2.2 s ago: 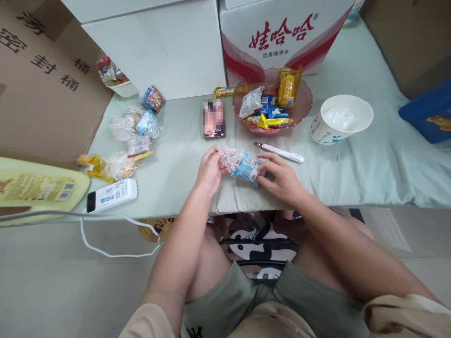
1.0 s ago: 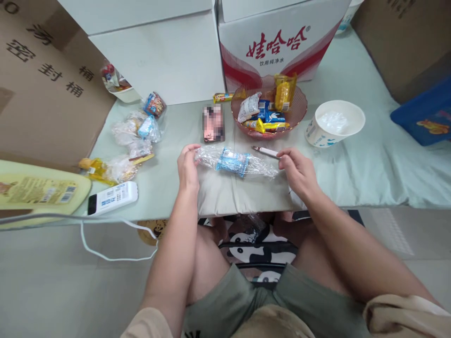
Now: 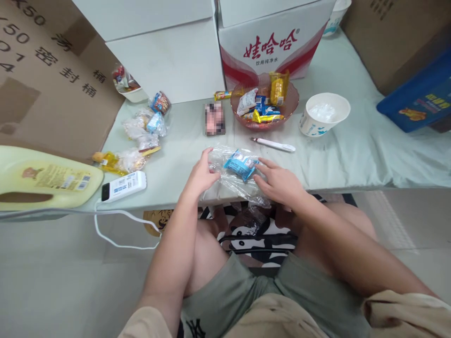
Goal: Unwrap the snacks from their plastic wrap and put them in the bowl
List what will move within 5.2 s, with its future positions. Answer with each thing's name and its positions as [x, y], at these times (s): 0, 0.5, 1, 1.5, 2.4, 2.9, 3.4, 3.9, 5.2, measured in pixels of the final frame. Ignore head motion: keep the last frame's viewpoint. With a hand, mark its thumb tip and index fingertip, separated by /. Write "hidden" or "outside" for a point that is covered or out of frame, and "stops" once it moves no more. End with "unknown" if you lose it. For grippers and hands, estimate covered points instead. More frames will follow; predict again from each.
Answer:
light blue snack packet: [241, 165] [261, 164] [294, 123] [276, 107] stops
clear plastic wrap: [234, 178] [238, 179] [238, 180] [242, 191] [231, 170] [241, 172] [247, 166] [242, 190] [229, 169]
left hand: [219, 176]/[214, 150] [227, 172]/[223, 144] [214, 167]/[212, 148] [222, 173]/[222, 142] [197, 144]/[192, 138] [212, 158]/[204, 153] [222, 163]/[212, 167] [232, 159]/[221, 161] [203, 142]/[196, 151]
right hand: [253, 177]/[251, 174] [248, 177]/[251, 168] [283, 128]/[281, 129] [257, 170]/[259, 144] [270, 155]/[281, 135] [282, 153]/[277, 152] [284, 158]/[284, 160] [272, 177]/[264, 169] [262, 171]/[254, 159]

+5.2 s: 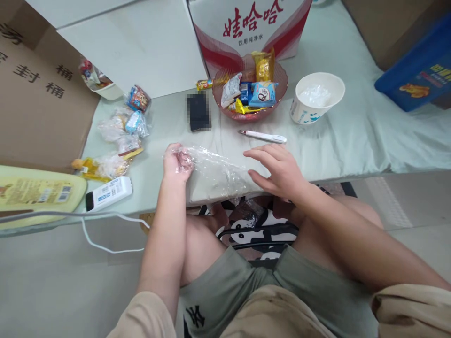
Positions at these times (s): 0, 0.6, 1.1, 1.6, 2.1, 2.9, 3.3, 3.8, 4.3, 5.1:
clear plastic wrap: [215, 169] [218, 167] [218, 167] [212, 174] [220, 185] [228, 172] [229, 154] [227, 158] [232, 162] [203, 158]
right hand: [249, 170]/[240, 156] [254, 160]/[241, 155] [238, 170]/[233, 145] [247, 202]/[235, 192] [244, 181]/[236, 173] [236, 171]/[240, 175] [244, 157]/[250, 135] [247, 158]/[250, 148] [259, 139]/[248, 151] [237, 178]/[224, 177]

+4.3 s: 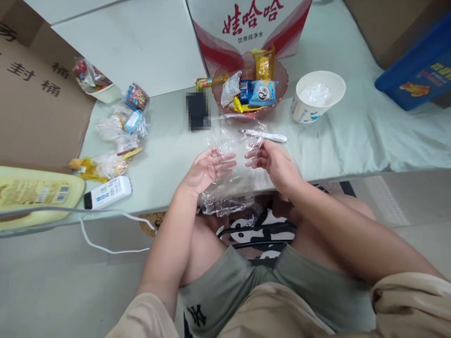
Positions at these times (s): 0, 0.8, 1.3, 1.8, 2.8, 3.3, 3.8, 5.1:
clear plastic wrap: [233, 161] [202, 158] [209, 155] [226, 159] [234, 181] [228, 156] [236, 150] [261, 133]
left hand: [218, 157]/[218, 155] [196, 146]/[184, 134] [206, 151]/[192, 131] [222, 159]/[201, 133] [232, 181]/[229, 170] [223, 158]/[219, 153] [217, 145]/[215, 146] [257, 138]/[244, 137]
right hand: [259, 139]/[248, 150] [237, 178]/[224, 177] [244, 170]/[240, 156] [242, 156]/[240, 152] [247, 163]/[249, 163] [237, 156]/[239, 155] [260, 137]/[252, 145] [268, 132]/[263, 132]

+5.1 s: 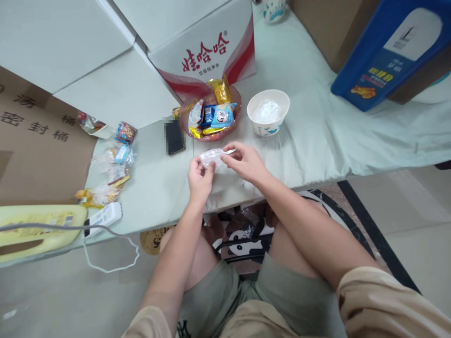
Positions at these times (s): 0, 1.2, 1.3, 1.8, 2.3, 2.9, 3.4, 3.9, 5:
clear plastic wrap: [214, 158] [280, 110] [280, 108] [275, 112] [275, 113] [275, 114] hidden hidden hidden
brown and yellow snack packet: [118, 177] [118, 177] [118, 177] [118, 177] [118, 177] [118, 177] [118, 177] [118, 177] [203, 173]
clear plastic wrap: [117, 174] [117, 174] [117, 174] [117, 174] [117, 174] [117, 174] [117, 174] [117, 174] [204, 173]
left hand: [213, 162]/[207, 160] [268, 132]/[271, 128] [268, 132]/[272, 128] [267, 117]/[270, 114] unknown
right hand: [220, 156]/[221, 155] [216, 167]/[216, 169] [216, 166]/[215, 168] [211, 161]/[210, 165] [204, 162]/[201, 154] [214, 164]/[205, 165] [180, 205]/[170, 209] [180, 212]/[172, 215] [192, 175]/[198, 174]

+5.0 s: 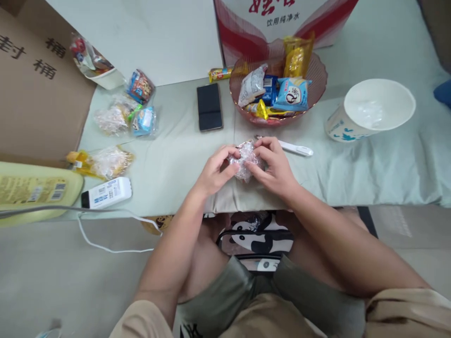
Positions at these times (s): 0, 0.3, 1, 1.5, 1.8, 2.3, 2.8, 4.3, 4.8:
brown and yellow snack packet: [245, 161] [250, 166] [224, 151] [229, 149] [216, 143] [243, 170] [232, 166] [250, 161] [284, 140]
clear plastic wrap: [245, 161] [252, 167] [230, 152] [233, 150] [217, 142] [246, 173] [239, 165] [238, 162] [228, 149]
white utility knife: [291, 147] [291, 147] [258, 147] [248, 154] [266, 148] [290, 149] stops
left hand: [246, 168]/[239, 161] [260, 169]/[244, 167] [226, 153]/[212, 149] [225, 157]/[215, 149] [212, 150]/[201, 148] [238, 179]/[236, 158] [233, 172]/[231, 162] [234, 166]/[227, 174] [194, 146]/[195, 150]
right hand: [245, 163]/[250, 162] [258, 148]/[265, 150] [263, 155]/[262, 168] [253, 163]/[253, 171] [271, 157]/[269, 157] [261, 182]/[246, 160] [257, 182]/[246, 163] [240, 180]/[253, 157] [272, 152]/[289, 121]

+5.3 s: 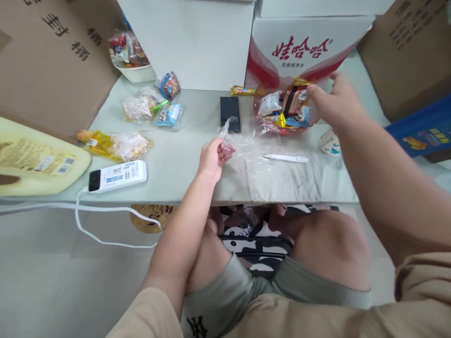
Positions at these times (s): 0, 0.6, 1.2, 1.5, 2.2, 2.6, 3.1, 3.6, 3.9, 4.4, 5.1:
clear plastic wrap: [250, 155] [259, 150] [254, 156] [256, 167] [259, 166] [265, 173] [270, 190] [265, 185] [262, 166] [259, 169] [268, 158]
left hand: [224, 135]/[223, 143] [231, 134]/[230, 149] [226, 139]/[222, 140] [223, 147]/[216, 137] [227, 158]/[221, 156] [231, 149]/[218, 152] [252, 159]/[242, 159] [230, 124]/[245, 141] [242, 128]/[252, 144] [262, 164]/[246, 136] [258, 161]/[249, 157]
right hand: [308, 92]/[311, 86] [280, 153]/[278, 159] [306, 140]/[289, 152] [293, 148]/[301, 140] [296, 158]/[300, 164] [308, 146]/[310, 153] [281, 168]/[279, 156] [267, 176]/[279, 176] [271, 163]/[284, 168] [268, 165]/[266, 165] [285, 160]/[278, 161]

